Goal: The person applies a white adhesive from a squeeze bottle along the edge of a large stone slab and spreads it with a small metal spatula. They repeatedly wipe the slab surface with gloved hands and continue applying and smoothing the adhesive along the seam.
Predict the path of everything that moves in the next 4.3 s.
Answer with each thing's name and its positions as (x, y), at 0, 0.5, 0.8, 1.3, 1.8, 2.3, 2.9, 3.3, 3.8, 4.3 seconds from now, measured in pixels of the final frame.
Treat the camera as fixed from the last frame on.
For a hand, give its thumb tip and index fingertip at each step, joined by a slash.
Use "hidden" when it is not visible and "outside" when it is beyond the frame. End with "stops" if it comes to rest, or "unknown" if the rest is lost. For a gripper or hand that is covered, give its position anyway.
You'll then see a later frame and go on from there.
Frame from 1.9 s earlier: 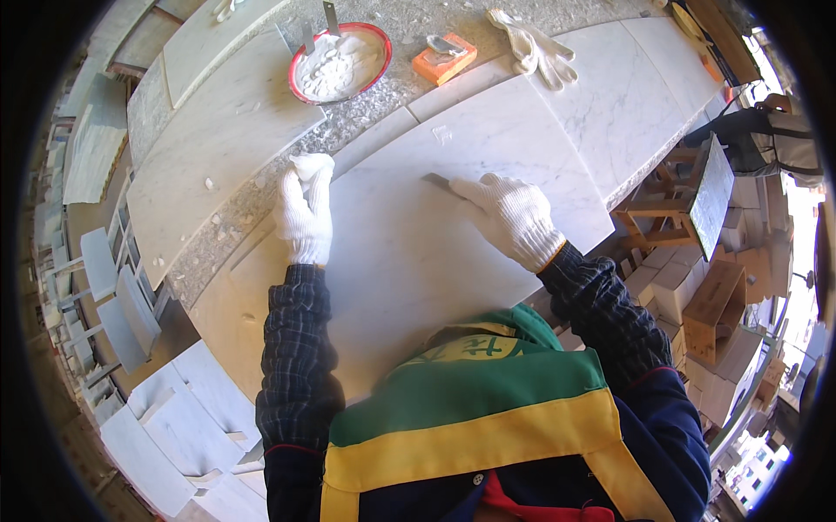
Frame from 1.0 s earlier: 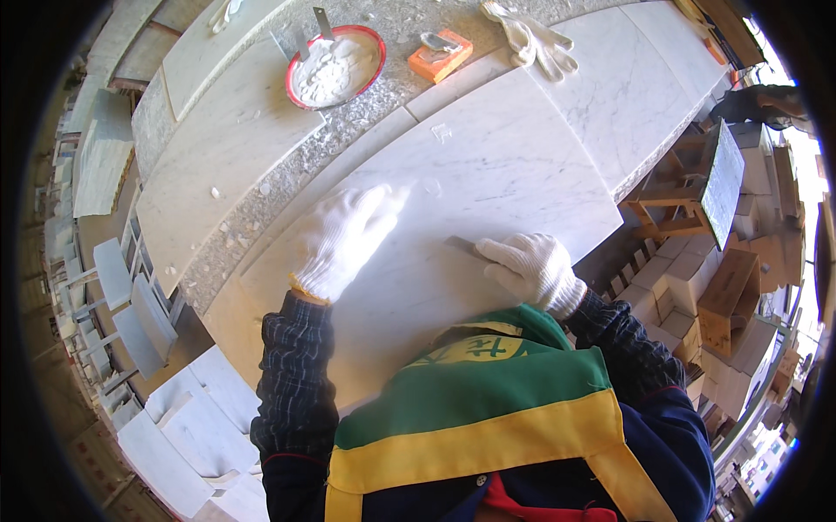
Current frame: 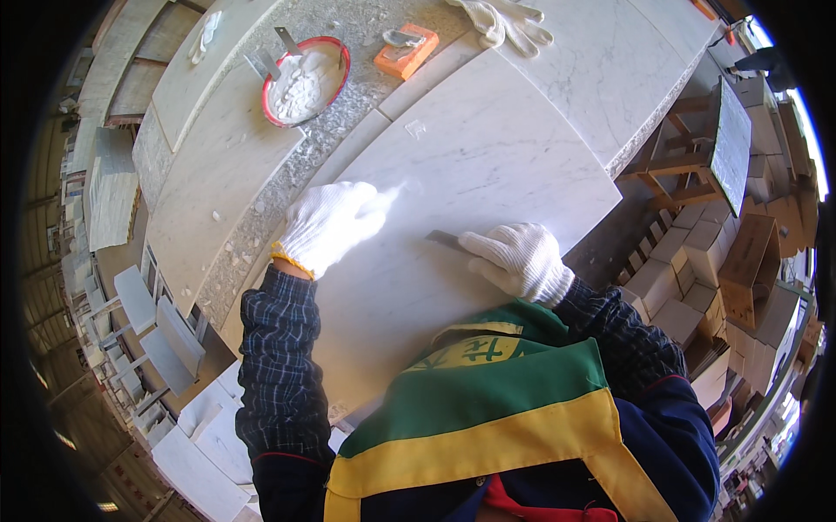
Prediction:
white squeeze bottle: (380, 202) (381, 203) (380, 204) (380, 202) (379, 202) (375, 192) (382, 151) (381, 150) (349, 141) (327, 135)
small flat metal spatula: (449, 240) (449, 241) (447, 240) (447, 240) (447, 240) (458, 212) (465, 189) stops
left hand: (380, 213)/(370, 208) (381, 216)/(373, 205) (380, 214)/(371, 205) (379, 213)/(369, 206) (378, 214)/(367, 206) (376, 206)/(371, 189) (390, 160)/(377, 154) (392, 155)/(374, 155) (352, 149)/(340, 132) (327, 140)/(314, 129)
right hand: (474, 261)/(469, 238) (474, 263)/(468, 237) (474, 264)/(467, 238) (473, 263)/(467, 238) (473, 263)/(466, 237) (484, 240)/(477, 215) (489, 217)/(485, 192) stops

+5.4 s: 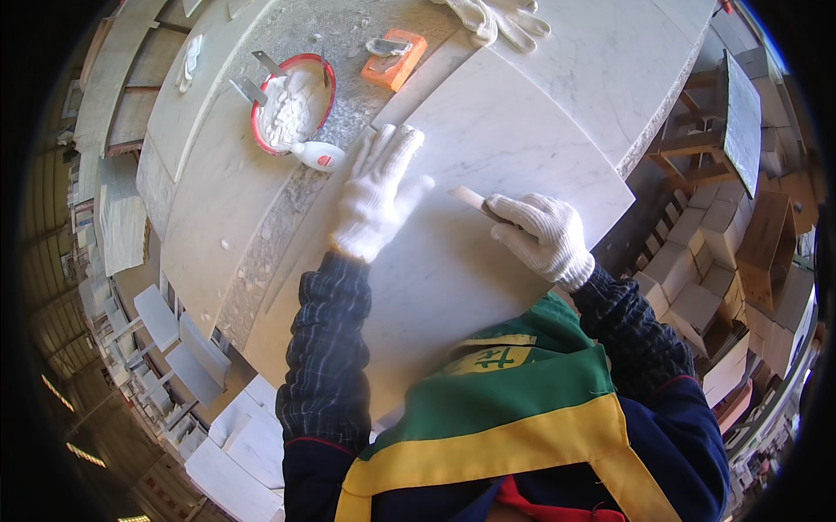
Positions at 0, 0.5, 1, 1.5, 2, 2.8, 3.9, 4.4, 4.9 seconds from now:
small flat metal spatula: (474, 200) (473, 200) (474, 202) (472, 201) (476, 195) (550, 142) (540, 134) (436, 235) (437, 128)
left hand: (425, 180)/(413, 128) (424, 180)/(418, 129) (422, 146)/(414, 107) (428, 150)/(414, 101) (446, 228)/(424, 159) (449, 214)/(414, 158) (440, 316)/(451, 268) (420, 242)/(414, 233) (358, 217)/(339, 193)
right hand: (497, 229)/(494, 203) (497, 229)/(494, 202) (496, 232)/(492, 204) (498, 231)/(494, 203) (499, 228)/(496, 198) (557, 182)/(561, 153) (547, 173)/(550, 146) (466, 245)/(451, 214) (460, 144)/(445, 126)

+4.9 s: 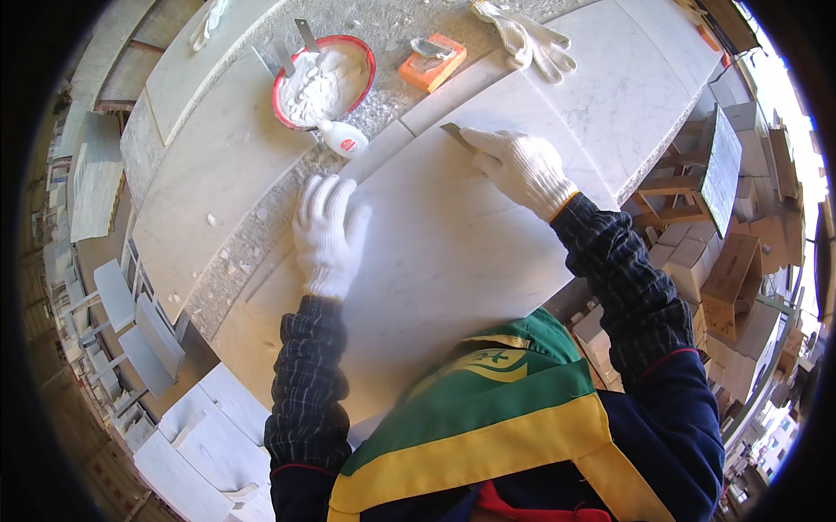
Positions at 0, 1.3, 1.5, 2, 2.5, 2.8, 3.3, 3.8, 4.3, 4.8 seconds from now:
small flat metal spatula: (460, 136) (423, 136) (446, 137) (439, 165) (419, 185) (427, 190) (418, 193) (542, 208) (509, 215) (441, 130)
left hand: (364, 210)/(349, 182) (358, 206)/(344, 182) (359, 206)/(345, 183) (360, 207)/(346, 182) (359, 205)/(346, 180) (359, 206)/(345, 183) (359, 206)/(344, 181) (400, 204)/(372, 165) (295, 245)/(275, 230) (299, 248)/(282, 234)
right hand: (479, 154)/(467, 135) (452, 153)/(435, 137) (461, 153)/(443, 136) (463, 183)/(444, 165) (442, 204)/(411, 178) (446, 212)/(431, 194) (438, 212)/(430, 196) (550, 236)/(552, 206) (525, 240)/(520, 206) (466, 147)/(455, 129)

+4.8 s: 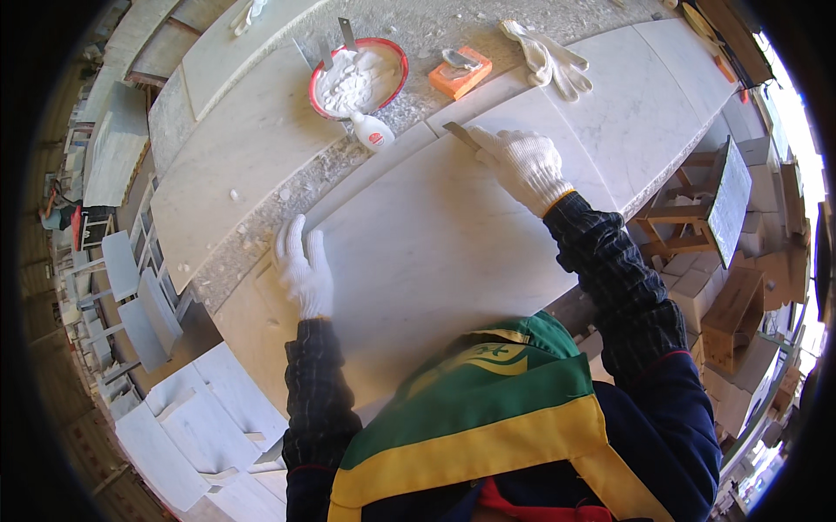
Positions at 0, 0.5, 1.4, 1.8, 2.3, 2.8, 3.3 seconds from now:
small flat metal spatula: (462, 136) (453, 178) (373, 266) (311, 291) (319, 290) (313, 287) (301, 286)
left hand: (315, 232)/(300, 218) (318, 232)/(303, 218) (358, 264)/(372, 255) (290, 281)/(309, 274) (299, 281)/(315, 273) (292, 280)/(308, 272) (280, 282)/(294, 268)
right hand: (485, 154)/(476, 137) (487, 190)/(469, 171) (419, 283)/(397, 253) (495, 200)/(472, 190) (484, 160)/(467, 142) (527, 170)/(518, 147) (569, 302)/(570, 279)

